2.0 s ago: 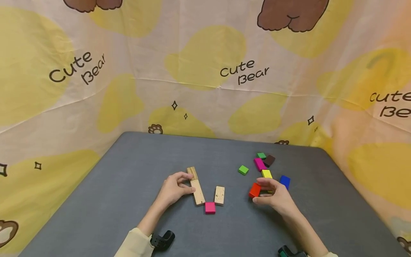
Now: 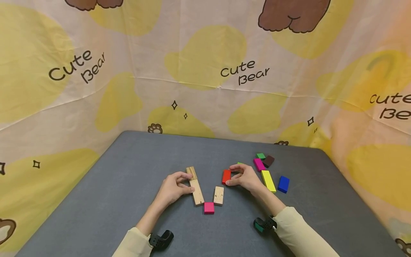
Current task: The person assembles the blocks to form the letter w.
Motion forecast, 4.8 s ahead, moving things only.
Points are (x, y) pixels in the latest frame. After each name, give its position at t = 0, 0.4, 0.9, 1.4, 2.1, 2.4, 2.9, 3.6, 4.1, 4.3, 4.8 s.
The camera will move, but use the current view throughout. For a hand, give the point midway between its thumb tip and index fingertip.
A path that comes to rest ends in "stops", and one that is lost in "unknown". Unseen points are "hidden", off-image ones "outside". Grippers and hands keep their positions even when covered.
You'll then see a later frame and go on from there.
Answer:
right hand: (225, 176) (223, 176) (220, 177) (220, 178) (221, 177) (227, 171) (239, 163) (237, 166) stops

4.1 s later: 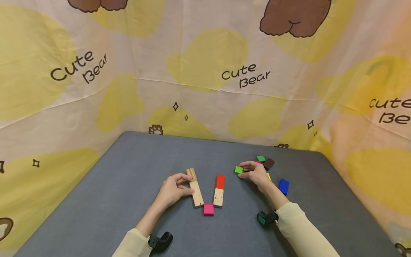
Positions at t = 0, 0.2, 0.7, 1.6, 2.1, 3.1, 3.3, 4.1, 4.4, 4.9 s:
light green square block: (238, 170) (239, 170) (238, 171) (229, 173) stops
right hand: (237, 171) (237, 171) (236, 171) (227, 173) (226, 174) (237, 169) (245, 165) (275, 171) (283, 175) (283, 181)

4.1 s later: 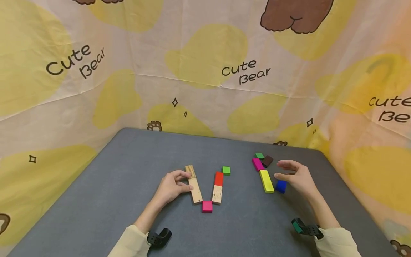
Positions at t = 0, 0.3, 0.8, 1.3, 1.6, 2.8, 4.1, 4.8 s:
blue rectangular block: (281, 186) (281, 186) (281, 184) (282, 184) (281, 184) (283, 182) (283, 181) (251, 177)
right hand: (274, 169) (282, 173) (282, 179) (282, 181) (282, 181) (282, 180) (283, 179) (252, 175)

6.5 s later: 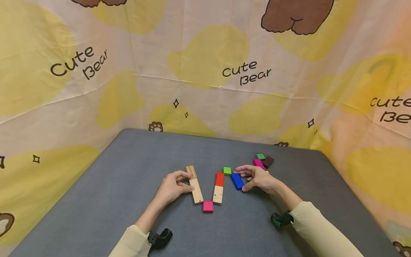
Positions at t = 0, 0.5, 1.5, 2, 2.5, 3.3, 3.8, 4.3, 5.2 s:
right hand: (237, 180) (236, 180) (236, 180) (236, 180) (236, 180) (259, 162) (258, 162) (256, 164) (253, 167)

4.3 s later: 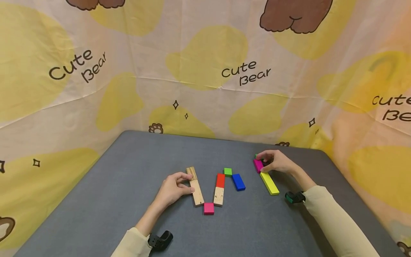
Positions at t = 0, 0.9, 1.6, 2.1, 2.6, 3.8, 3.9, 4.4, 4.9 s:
magenta rectangular block: (259, 166) (256, 168) (257, 168) (257, 168) (256, 168) (250, 201) stops
right hand: (257, 165) (254, 168) (254, 168) (254, 168) (255, 167) (248, 198) stops

